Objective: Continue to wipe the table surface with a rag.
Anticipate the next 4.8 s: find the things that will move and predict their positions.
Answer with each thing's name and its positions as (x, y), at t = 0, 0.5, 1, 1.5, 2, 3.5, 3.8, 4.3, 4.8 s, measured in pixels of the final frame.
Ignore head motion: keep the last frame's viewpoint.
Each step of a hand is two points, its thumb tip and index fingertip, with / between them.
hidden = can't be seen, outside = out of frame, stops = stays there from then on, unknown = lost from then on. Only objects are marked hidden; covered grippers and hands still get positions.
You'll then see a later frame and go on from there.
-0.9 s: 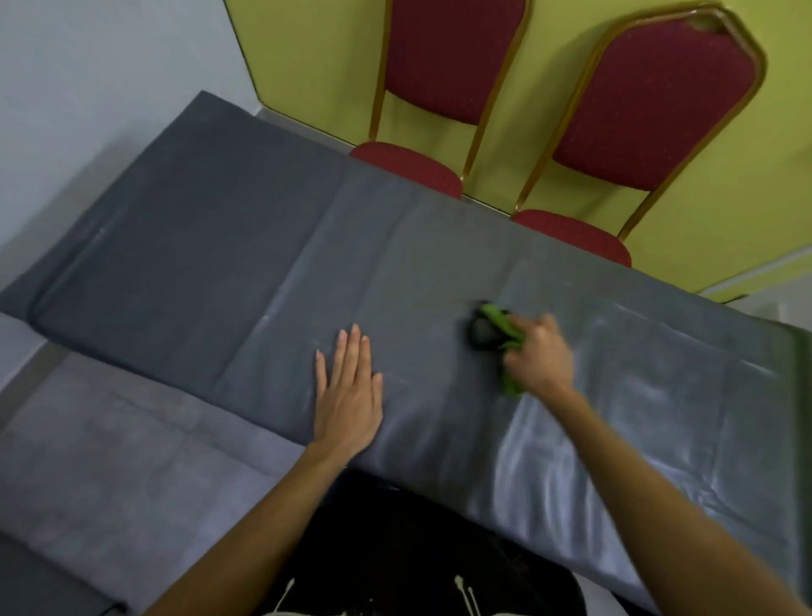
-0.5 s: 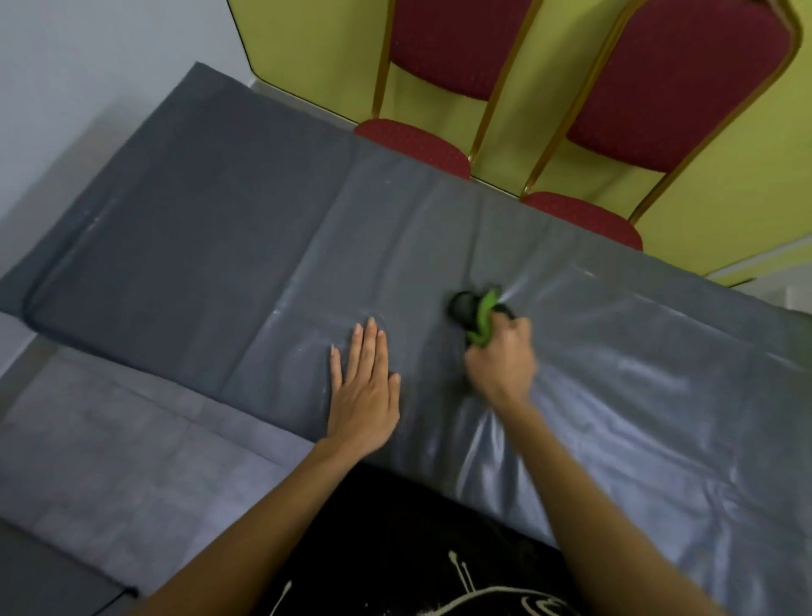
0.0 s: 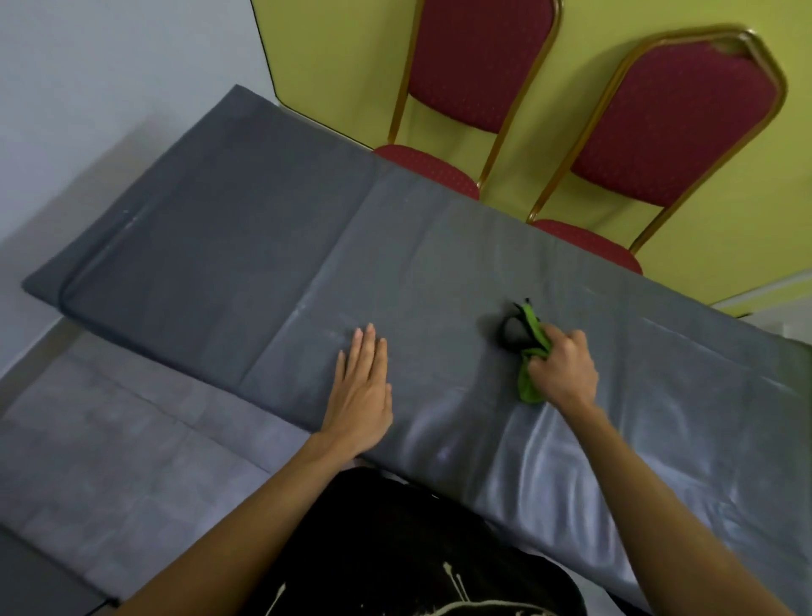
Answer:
green and black rag: (525, 343) (370, 408) (466, 393) (453, 326) (294, 379) (288, 316) (346, 304) (397, 380) (412, 439)
left hand: (385, 382)/(377, 340) (301, 405)/(288, 366) (306, 411)/(293, 374) (279, 365)/(273, 330) (283, 373)/(267, 328) (248, 368)/(230, 337) (247, 368)/(230, 337) (248, 371)/(232, 337) (349, 428)/(346, 382)
right hand: (540, 359)/(541, 330) (395, 431)/(384, 387) (461, 432)/(476, 413) (463, 342)/(467, 320) (296, 403)/(305, 376) (299, 322)/(294, 301) (349, 323)/(363, 308) (406, 400)/(418, 364) (420, 464)/(429, 420)

